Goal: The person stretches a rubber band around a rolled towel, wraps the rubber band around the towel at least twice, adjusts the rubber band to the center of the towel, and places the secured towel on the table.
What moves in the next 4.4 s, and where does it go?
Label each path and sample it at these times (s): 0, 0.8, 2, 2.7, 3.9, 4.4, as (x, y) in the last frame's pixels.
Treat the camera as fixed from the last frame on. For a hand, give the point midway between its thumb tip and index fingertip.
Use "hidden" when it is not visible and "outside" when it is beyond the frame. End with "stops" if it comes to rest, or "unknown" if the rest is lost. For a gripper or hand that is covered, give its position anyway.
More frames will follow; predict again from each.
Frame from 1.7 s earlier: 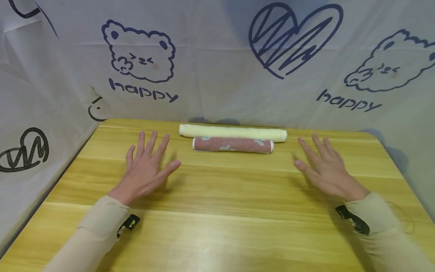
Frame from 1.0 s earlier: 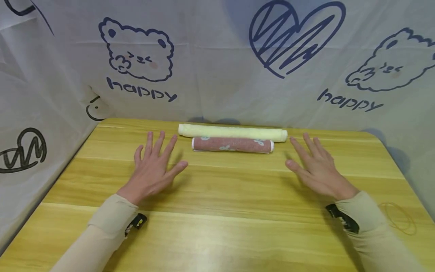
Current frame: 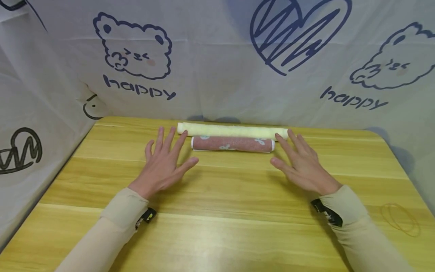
pink rolled towel: (232, 144) (232, 144) (233, 143) (233, 149) (232, 177) (232, 189)
left hand: (192, 144) (201, 142) (234, 143) (239, 146) (235, 174) (236, 187)

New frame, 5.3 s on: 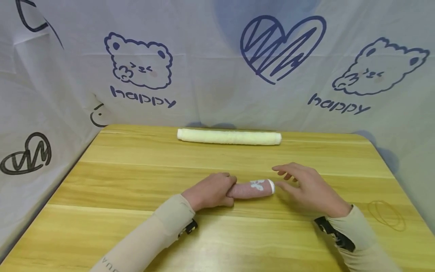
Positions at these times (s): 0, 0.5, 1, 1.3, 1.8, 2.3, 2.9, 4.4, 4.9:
yellow rubber band: (385, 214) (385, 214) hidden hidden hidden hidden hidden hidden (372, 197)
left hand: (230, 192) (235, 184) (239, 174) (237, 174) (233, 176) (232, 176) (233, 174) stops
right hand: (270, 174) (300, 171) (326, 173) (335, 177) (356, 188) (367, 199) (364, 203) unknown

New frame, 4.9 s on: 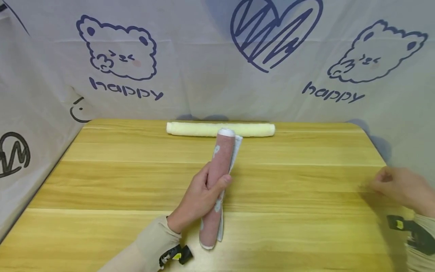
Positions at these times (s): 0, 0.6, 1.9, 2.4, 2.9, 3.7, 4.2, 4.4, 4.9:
pink rolled towel: (217, 188) (216, 189) (220, 200) (218, 200) (219, 200) (221, 199) (222, 200) stops
yellow rubber band: (366, 188) (365, 175) (333, 173) (327, 173) (312, 169) (284, 162) (266, 162) (260, 155) (252, 147)
left hand: (227, 169) (226, 172) (224, 165) (223, 161) (226, 161) (226, 162) (230, 164) (232, 165) (233, 166)
right hand: (365, 182) (369, 168) (329, 165) (313, 170) (303, 167) (280, 165) (265, 157) (261, 150) (246, 137)

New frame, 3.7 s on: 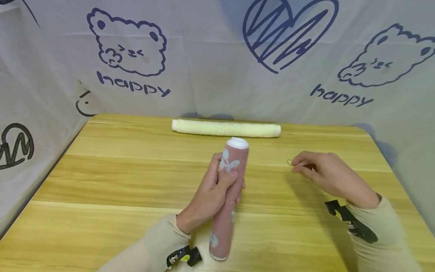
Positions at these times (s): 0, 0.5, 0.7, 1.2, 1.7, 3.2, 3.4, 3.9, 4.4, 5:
yellow rubber band: (291, 164) (274, 164) (268, 156) (261, 148) (237, 147) (239, 161) (238, 161) (241, 162) (244, 162) (238, 162)
left hand: (234, 163) (238, 164) (240, 165) (241, 166) (244, 168) (235, 162) (235, 159) (236, 162) (234, 164) (227, 158)
right hand: (287, 167) (272, 158) (269, 151) (255, 138) (244, 137) (244, 160) (241, 162) (246, 162) (256, 165) (249, 176)

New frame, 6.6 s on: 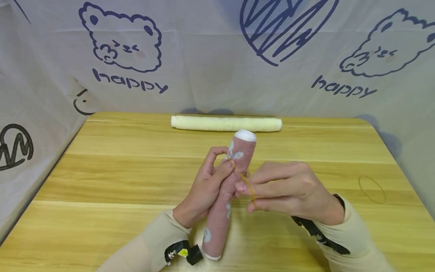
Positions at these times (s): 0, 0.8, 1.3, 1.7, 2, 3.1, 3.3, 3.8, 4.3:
pink rolled towel: (227, 195) (227, 195) (220, 186) (215, 178) (212, 172) (225, 174) (226, 173) (235, 174) (246, 179)
yellow rubber band: (247, 186) (285, 171) (267, 175) (277, 164) (280, 144) (261, 135) (263, 136) (269, 144) (295, 144)
left hand: (230, 156) (232, 159) (219, 148) (207, 141) (200, 136) (220, 145) (224, 148) (235, 153) (250, 171)
right hand: (244, 199) (299, 194) (292, 201) (302, 180) (308, 161) (295, 125) (291, 125) (287, 127) (288, 135)

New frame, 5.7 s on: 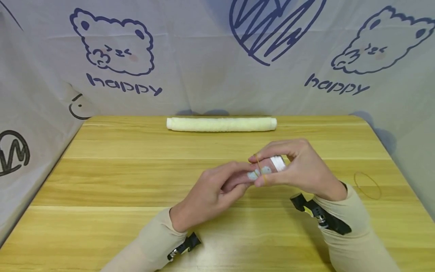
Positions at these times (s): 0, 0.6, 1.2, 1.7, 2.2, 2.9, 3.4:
pink rolled towel: (239, 181) (240, 181) (226, 181) (228, 185) (224, 182) (227, 189) (230, 195)
yellow rubber band: (259, 167) (256, 171) (237, 150) (240, 155) (237, 156) (243, 164) (258, 182)
left hand: (247, 174) (247, 174) (230, 152) (237, 157) (230, 158) (238, 162) (243, 167)
right hand: (249, 170) (250, 168) (250, 158) (246, 158) (249, 168) (244, 180) (246, 199)

